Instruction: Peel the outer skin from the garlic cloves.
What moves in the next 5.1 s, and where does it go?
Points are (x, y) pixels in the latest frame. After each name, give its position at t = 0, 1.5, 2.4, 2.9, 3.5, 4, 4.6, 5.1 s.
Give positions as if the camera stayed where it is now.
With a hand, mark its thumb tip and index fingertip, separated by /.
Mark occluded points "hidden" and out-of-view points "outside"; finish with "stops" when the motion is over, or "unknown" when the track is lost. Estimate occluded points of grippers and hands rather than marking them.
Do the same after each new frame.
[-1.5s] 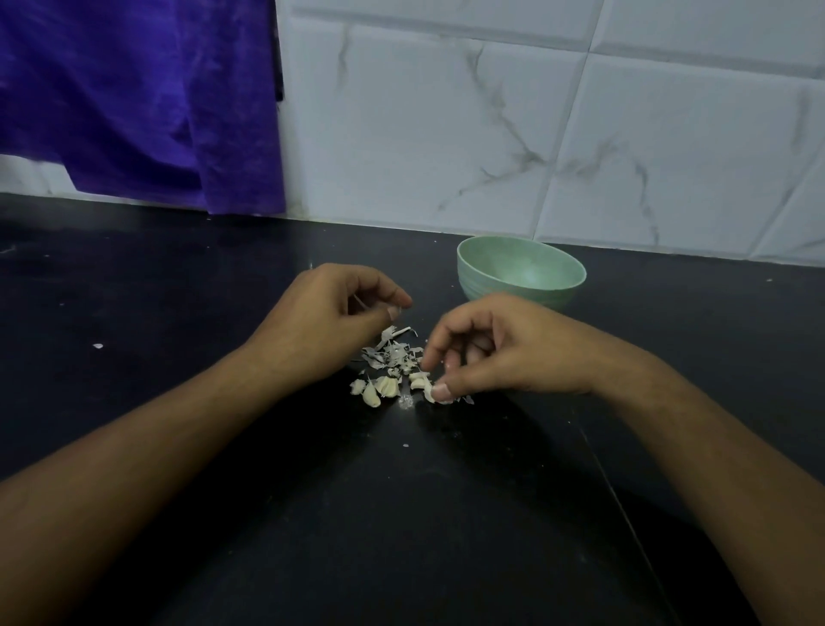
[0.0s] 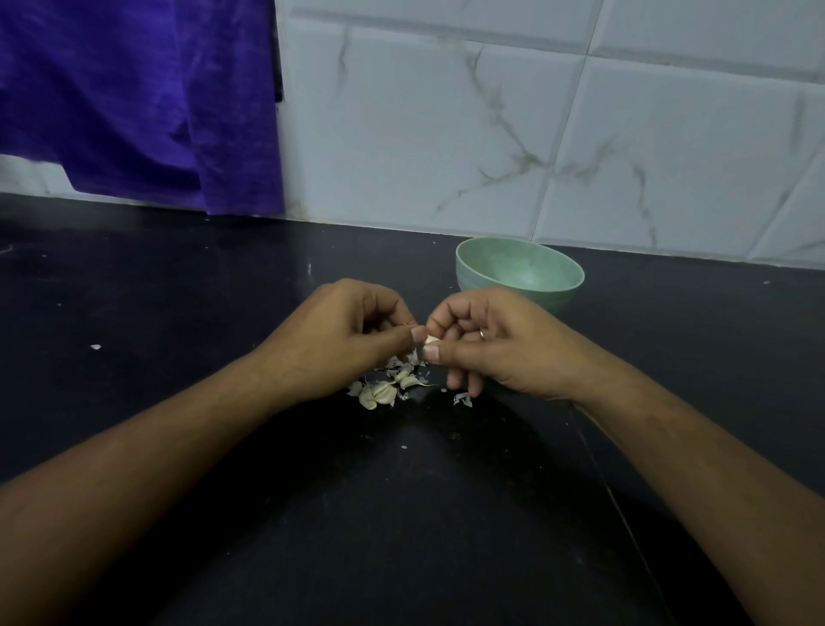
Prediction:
small garlic clove: (431, 342) (423, 294) (422, 313) (421, 325) (418, 320) (418, 321) (408, 329) (418, 312)
left hand: (426, 331)/(414, 348) (422, 306)/(418, 307) (422, 323)/(412, 329) (415, 331)/(407, 340) (410, 332)/(408, 342) (411, 328)/(403, 338) (401, 315)/(401, 321) (413, 313)/(409, 307)
right hand: (428, 354)/(429, 349) (432, 313)/(422, 299) (436, 323)/(419, 293) (431, 342)/(413, 316) (421, 340)/(411, 313) (424, 334)/(413, 310) (438, 360)/(438, 363) (422, 328)/(421, 305)

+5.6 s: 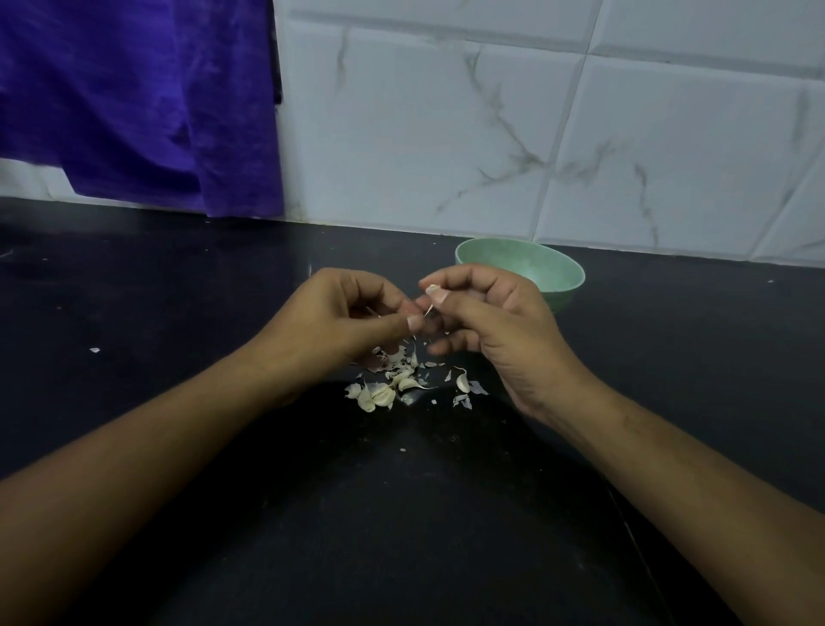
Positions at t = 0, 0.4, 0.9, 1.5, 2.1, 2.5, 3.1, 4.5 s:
small garlic clove: (431, 297) (420, 315) (392, 298) (405, 302) (417, 306) (420, 306) (410, 311) (416, 300)
left hand: (423, 320)/(415, 324) (423, 315)/(412, 315) (395, 309)/(386, 304) (407, 311)/(397, 308) (409, 317)/(407, 314) (410, 311)/(410, 316) (400, 318)/(410, 327) (403, 307)/(401, 316)
right hand: (437, 299)/(425, 292) (421, 324)/(420, 305) (439, 299)/(434, 301) (434, 306)/(417, 274) (427, 311)/(417, 300) (428, 313)/(424, 302) (418, 320)/(411, 307) (416, 316)/(418, 301)

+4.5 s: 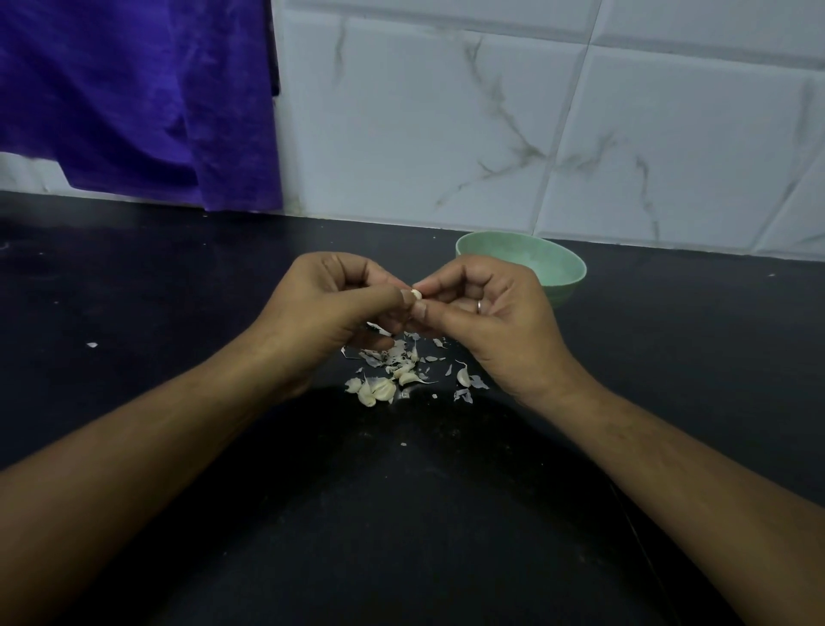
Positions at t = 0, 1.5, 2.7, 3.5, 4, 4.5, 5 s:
small garlic clove: (416, 294) (417, 296) (411, 297) (427, 277) (416, 297) stops
left hand: (403, 301)/(401, 310) (415, 295)/(411, 297) (402, 306)/(405, 314) (390, 296)/(386, 310) (409, 296)/(402, 304) (410, 295)/(403, 307) (416, 299)/(417, 307)
right hand: (416, 310)/(418, 295) (427, 302)/(423, 302) (418, 308)/(415, 295) (430, 290)/(418, 278) (424, 304)/(418, 298) (427, 297)/(419, 293) (427, 303)/(415, 289)

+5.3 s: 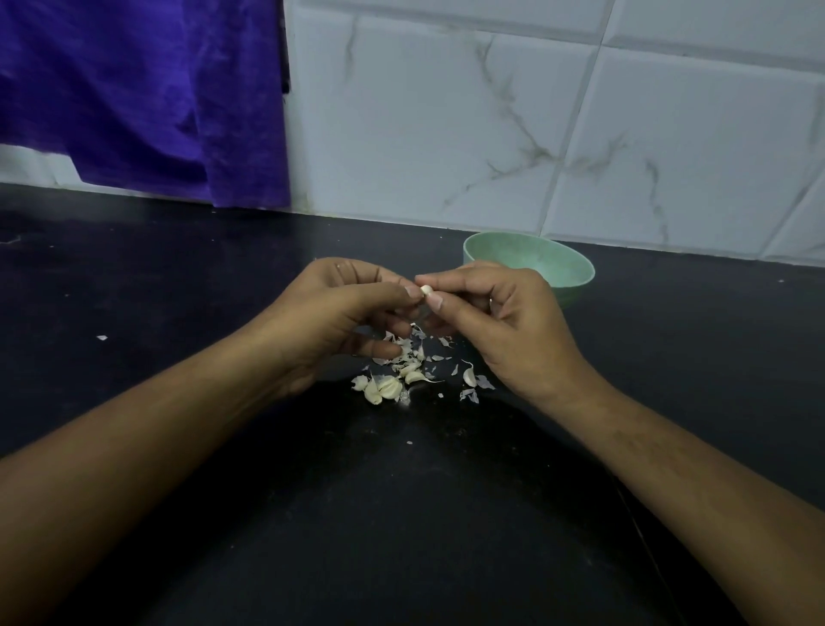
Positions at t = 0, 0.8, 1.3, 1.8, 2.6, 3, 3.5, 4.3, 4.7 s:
small garlic clove: (427, 290) (420, 282) (435, 270) (464, 249) (443, 281) (431, 295) (428, 295) (418, 296) (427, 288)
left hand: (418, 296)/(422, 306) (409, 293)/(413, 302) (400, 289)/(399, 305) (397, 293)/(395, 305) (399, 272)/(379, 310) (422, 294)/(417, 301) (417, 295)/(416, 303) (411, 299)/(401, 311) (415, 294)/(406, 310)
right hand: (435, 298)/(422, 281) (425, 295)/(414, 274) (443, 277)/(426, 266) (469, 259)/(454, 249) (448, 287)/(434, 275) (430, 303)/(429, 294) (432, 305)/(434, 294) (422, 306)/(423, 296) (430, 301)/(428, 288)

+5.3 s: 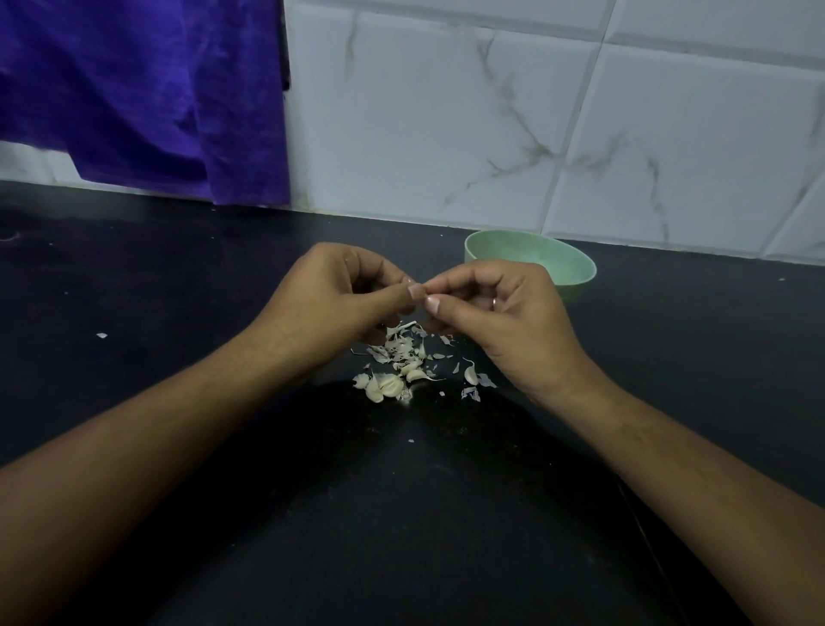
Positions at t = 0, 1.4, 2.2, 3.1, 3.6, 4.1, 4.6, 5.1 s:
small garlic clove: (425, 297) (442, 271) (428, 290) (428, 296) (432, 295) (436, 295) (426, 301) (420, 313)
left hand: (419, 290)/(415, 302) (414, 311)/(416, 324) (431, 296)/(424, 300) (399, 280)/(396, 289) (406, 300)/(386, 300) (405, 285)/(408, 296) (420, 295)/(420, 299) (417, 306)/(413, 315)
right hand: (432, 304)/(428, 293) (447, 279)/(443, 269) (435, 292)/(437, 284) (433, 303)/(428, 294) (434, 304)/(422, 286) (438, 297)/(431, 288) (434, 305)/(431, 298) (428, 312)/(426, 304)

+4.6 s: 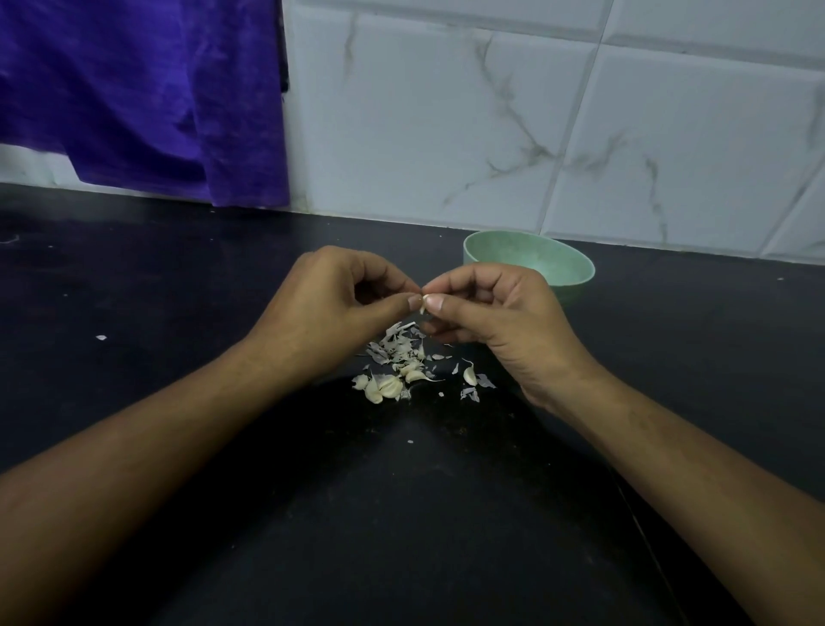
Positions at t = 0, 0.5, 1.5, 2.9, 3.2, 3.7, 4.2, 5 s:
small garlic clove: (424, 302) (419, 314) (430, 297) (426, 292) (422, 289) (422, 292) (424, 285) (422, 295)
left hand: (419, 296)/(418, 300) (416, 307)/(411, 316) (424, 285)/(398, 316) (420, 298)/(419, 300) (410, 291)/(413, 297) (408, 301)/(410, 309) (416, 305)/(405, 315) (422, 296)/(416, 300)

